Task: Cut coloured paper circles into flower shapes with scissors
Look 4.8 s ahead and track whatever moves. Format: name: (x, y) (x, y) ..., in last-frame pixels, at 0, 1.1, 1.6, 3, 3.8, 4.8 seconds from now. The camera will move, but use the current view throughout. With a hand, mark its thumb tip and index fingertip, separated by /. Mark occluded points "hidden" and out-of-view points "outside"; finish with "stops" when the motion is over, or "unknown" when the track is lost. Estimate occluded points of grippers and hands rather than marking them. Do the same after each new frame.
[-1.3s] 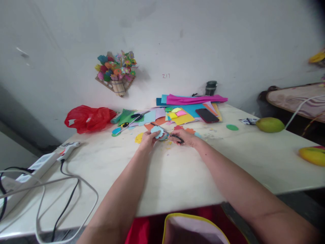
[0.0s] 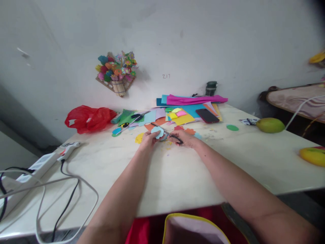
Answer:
black-handled scissors: (172, 136) (171, 135) (171, 135) (171, 127) (172, 134) (171, 135)
right hand: (168, 137)/(169, 138) (168, 135)/(169, 139) (168, 136)/(169, 138) (167, 137)/(168, 131) (168, 139)/(171, 140) (167, 140)/(170, 140)

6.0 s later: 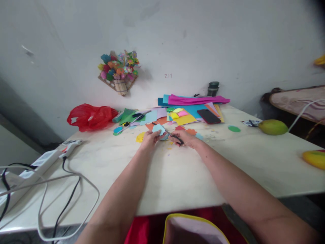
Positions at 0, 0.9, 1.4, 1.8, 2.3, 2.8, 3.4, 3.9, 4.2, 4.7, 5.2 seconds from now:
light blue paper flower: (159, 129) (161, 132) (161, 132) (162, 132) stops

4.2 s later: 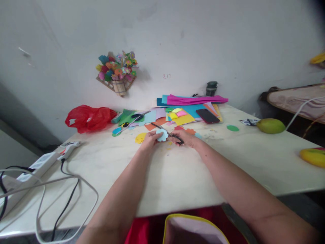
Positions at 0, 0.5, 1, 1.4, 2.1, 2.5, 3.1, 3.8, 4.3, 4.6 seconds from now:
black-handled scissors: (173, 136) (172, 136) (172, 135) (174, 128) (173, 127) (172, 133) stops
light blue paper flower: (162, 135) (163, 135) (162, 135) (165, 137) (164, 132) (161, 129) stops
left hand: (164, 134)/(164, 134) (164, 134)/(164, 134) (163, 133)/(164, 134) (167, 137)/(166, 138) (166, 136)/(165, 135) (164, 132)/(163, 132) (160, 131)/(161, 130) stops
right hand: (167, 140)/(170, 140) (167, 141)/(170, 140) (167, 140)/(169, 139) (170, 137)/(171, 131) (170, 136)/(171, 130) (168, 136)/(170, 136) (167, 137)/(170, 139) stops

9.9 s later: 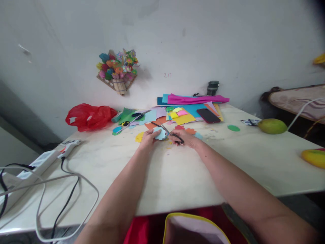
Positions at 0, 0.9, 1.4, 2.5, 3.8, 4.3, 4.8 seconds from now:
black-handled scissors: (172, 134) (171, 134) (170, 134) (170, 134) (172, 127) (168, 131) (169, 133)
light blue paper flower: (160, 134) (160, 134) (161, 134) (159, 133) (163, 130) (155, 127) (156, 128)
right hand: (168, 139)/(170, 139) (166, 141)/(169, 140) (167, 141)/(169, 139) (167, 138)/(168, 138) (167, 135)/(170, 129) (163, 134)/(166, 136) (166, 137)/(167, 138)

